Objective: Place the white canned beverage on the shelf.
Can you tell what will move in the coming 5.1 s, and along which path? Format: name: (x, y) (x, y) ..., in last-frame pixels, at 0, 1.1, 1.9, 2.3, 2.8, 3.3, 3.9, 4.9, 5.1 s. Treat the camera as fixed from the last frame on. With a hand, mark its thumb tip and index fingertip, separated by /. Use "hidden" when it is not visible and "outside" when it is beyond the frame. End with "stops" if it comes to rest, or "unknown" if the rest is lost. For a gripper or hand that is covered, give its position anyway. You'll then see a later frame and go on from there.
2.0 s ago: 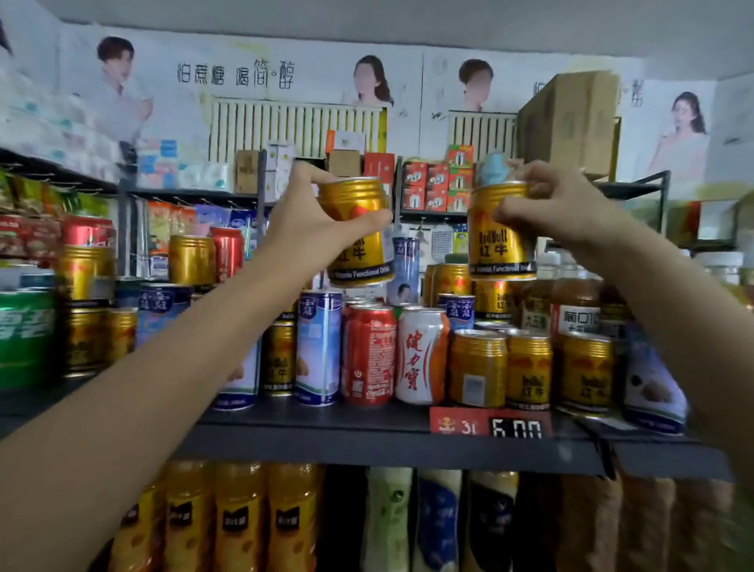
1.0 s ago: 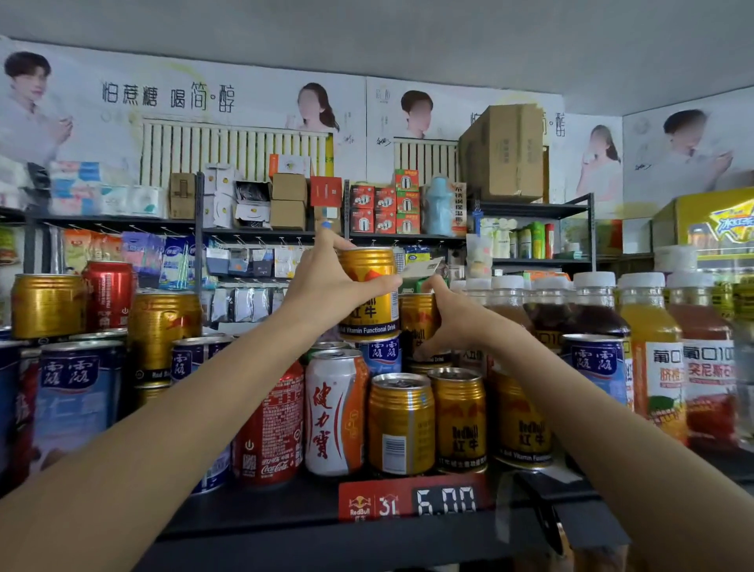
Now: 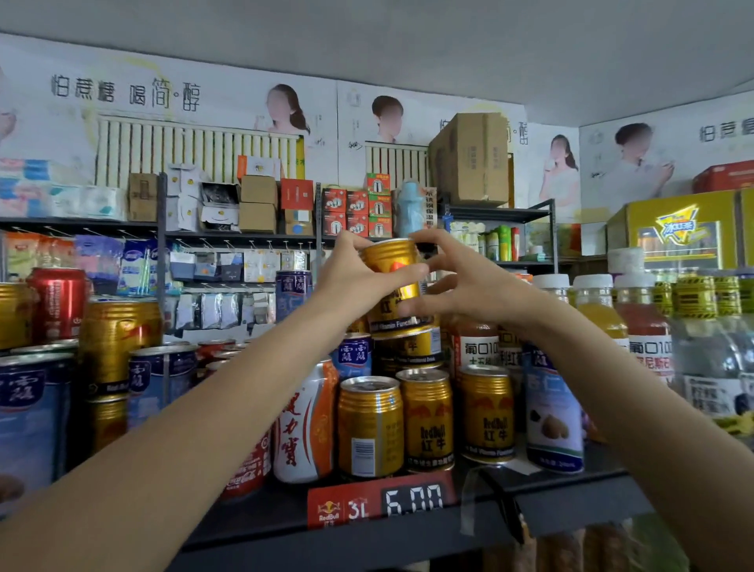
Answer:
gold Red Bull can: (395, 285) (482, 331) (487, 338) stops
blue almond drink can: (554, 407) (554, 407) (375, 371) (41, 423) outside outside outside outside outside
gold Red Bull can: (121, 342) (121, 342) (121, 342) (121, 342) (121, 342) (121, 342) (121, 342) (370, 229) (440, 318)
left hand: (427, 260)/(378, 239) (428, 353)/(430, 356) (298, 352)/(308, 336) (7, 386)/(14, 324) outside outside outside (198, 322)/(203, 284) (344, 361)/(346, 338)
right hand: (398, 312)/(400, 236) (496, 319)/(519, 297) (335, 325)/(365, 267) outside/(68, 312) outside outside outside (319, 229)/(371, 168) (408, 321)/(443, 269)

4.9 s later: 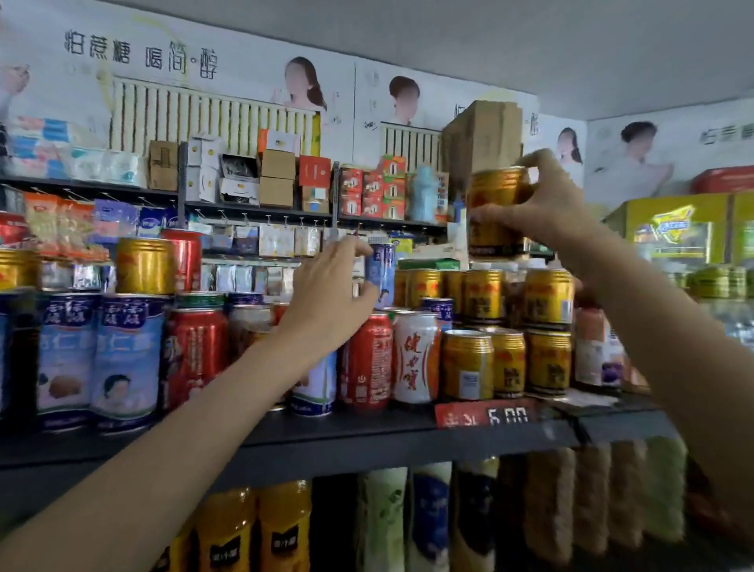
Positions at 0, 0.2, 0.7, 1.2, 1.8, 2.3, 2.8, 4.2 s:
gold Red Bull can: (500, 212) (534, 285) (516, 300) (525, 300) (535, 298) (526, 295) stops
blue almond drink can: (437, 313) (437, 313) (437, 313) (437, 313) (441, 315) (445, 317) (433, 272) (164, 343)
gold Red Bull can: (277, 363) (277, 363) (277, 363) (277, 363) (277, 363) (277, 363) (277, 363) (261, 332)
left hand: (373, 276)/(371, 247) (471, 311)/(464, 295) (489, 346)/(471, 334) (467, 345)/(471, 338) (497, 315)/(488, 317) (368, 286)/(366, 290) (343, 263)/(344, 256) (207, 311)/(170, 272)
right hand: (469, 210)/(503, 165) (512, 285)/(534, 247) (497, 306)/(504, 275) (507, 312)/(504, 271) (506, 292)/(506, 248) (427, 291)/(431, 284) (406, 230)/(420, 220) (237, 328)/(249, 290)

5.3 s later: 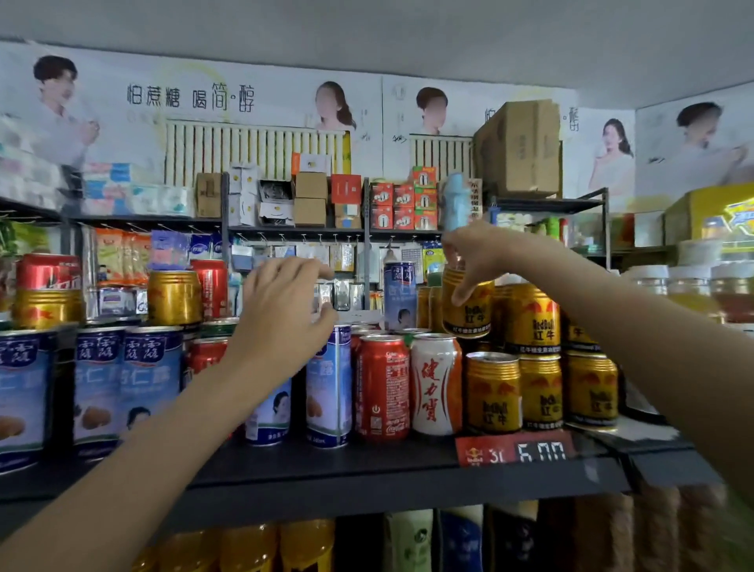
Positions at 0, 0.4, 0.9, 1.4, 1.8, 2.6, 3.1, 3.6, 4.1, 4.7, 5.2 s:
blue almond drink can: (329, 386) (329, 386) (329, 386) (329, 386) (329, 386) (332, 387) (309, 340) (241, 343) (291, 352) (319, 380) (319, 371)
gold Red Bull can: (468, 303) (473, 336) (477, 347) hidden hidden hidden hidden hidden hidden hidden hidden
gold Red Bull can: hidden hidden hidden hidden hidden hidden (317, 411) (319, 385) (345, 270) (473, 311) (480, 315)
left hand: (331, 290)/(331, 260) (448, 345)/(449, 331) (446, 347)/(446, 333) (470, 360)/(442, 328) (469, 361)/(443, 331) (340, 338)/(335, 322) (318, 289)/(293, 279) (274, 288)/(246, 276) (321, 297)/(293, 284) (351, 329)/(333, 309) (400, 311)/(395, 312)
right hand: (448, 301)/(445, 264) (460, 349)/(447, 308) (468, 339)/(453, 307) (492, 375)/(491, 353) (492, 373)/(488, 351) (366, 387)/(367, 334) (353, 321)/(358, 302) (304, 367)/(311, 345) (330, 237)/(352, 226) (436, 292)/(462, 264) (441, 285)/(459, 268)

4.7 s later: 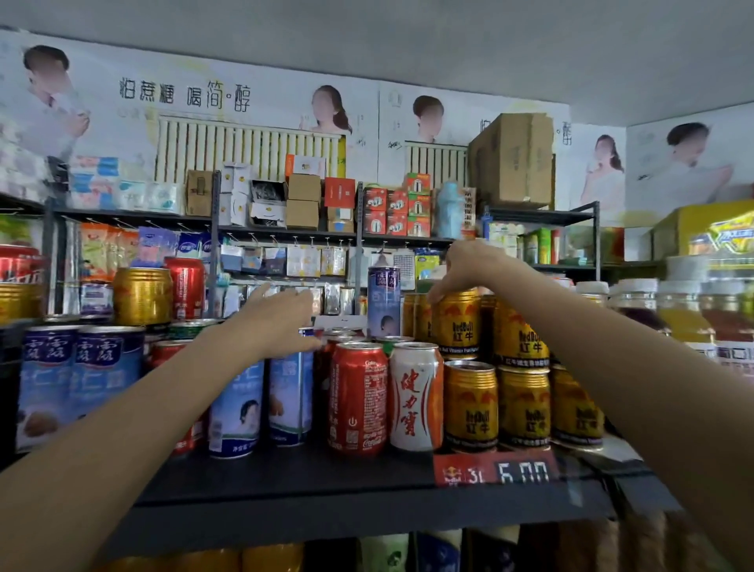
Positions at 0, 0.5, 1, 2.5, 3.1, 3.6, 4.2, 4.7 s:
gold Red Bull can: (144, 296) (144, 296) hidden (476, 328) (469, 330) hidden hidden hidden
gold Red Bull can: (19, 302) (19, 302) (19, 302) (19, 302) (19, 302) (19, 302) (5, 302) (25, 237)
left hand: (327, 335)/(309, 314) (378, 318)/(373, 319) (167, 287)/(170, 285) (423, 366)/(415, 344) (419, 362)/(417, 349) (241, 308)/(255, 294) outside outside/(10, 309)
right hand: (418, 300)/(446, 271) (423, 292)/(442, 276) (198, 277)/(204, 257) (458, 322)/(461, 282) (455, 324)/(457, 288) (312, 257)/(315, 248) outside outside/(36, 186)

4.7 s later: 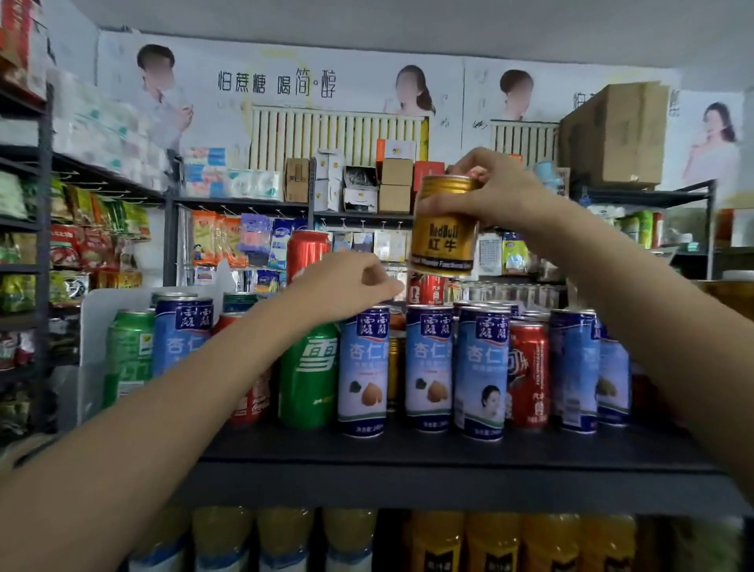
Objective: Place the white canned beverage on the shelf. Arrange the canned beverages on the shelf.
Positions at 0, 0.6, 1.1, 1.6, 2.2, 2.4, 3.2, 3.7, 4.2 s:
gold Red Bull can: (445, 224) (520, 241) (733, 287) outside outside stops
gold Red Bull can: hidden (395, 369) (395, 369) (395, 369) (395, 369) (395, 369) (395, 369) (393, 371) (414, 247)
left hand: (407, 289)/(389, 289) (399, 326)/(396, 323) (637, 295)/(623, 286) outside outside (728, 298)/(721, 253) (376, 331)/(361, 311) (374, 329)/(350, 311) (377, 327)/(358, 311)
right hand: (419, 203)/(444, 177) (503, 224)/(518, 201) (699, 271)/(696, 242) outside outside outside (369, 296)/(365, 305) (375, 356)/(373, 333) (407, 235)/(410, 207)

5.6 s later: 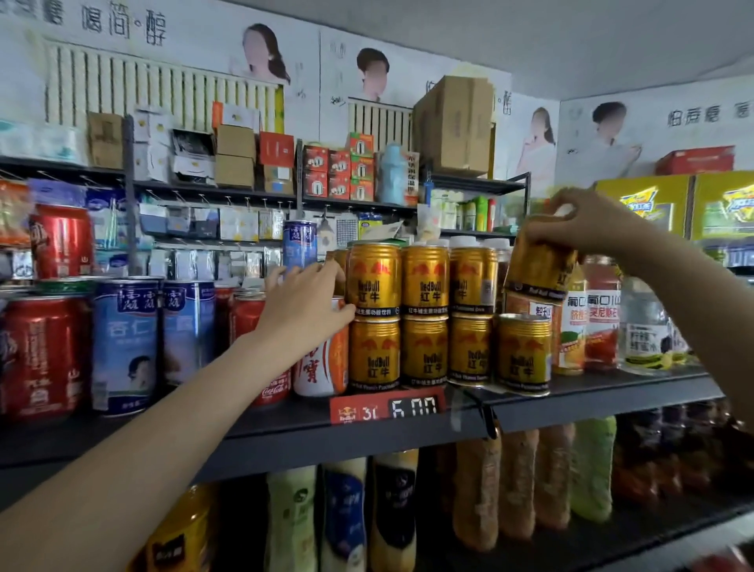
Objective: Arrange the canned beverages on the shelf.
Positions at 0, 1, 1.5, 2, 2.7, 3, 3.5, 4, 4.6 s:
blue almond drink can: (125, 346) (125, 346) (125, 346) (125, 346) (108, 348) outside outside outside outside
gold Red Bull can: (541, 262) (523, 278) (519, 282) (519, 282) hidden hidden hidden hidden hidden
left hand: (359, 298)/(345, 271) (363, 284)/(358, 247) (204, 290)/(229, 269) (125, 308)/(134, 260) (116, 309)/(81, 297) outside outside outside outside
right hand: (517, 229)/(535, 218) (479, 279)/(521, 230) (260, 327)/(280, 278) (211, 336)/(257, 293) (110, 315)/(112, 261) outside outside outside outside

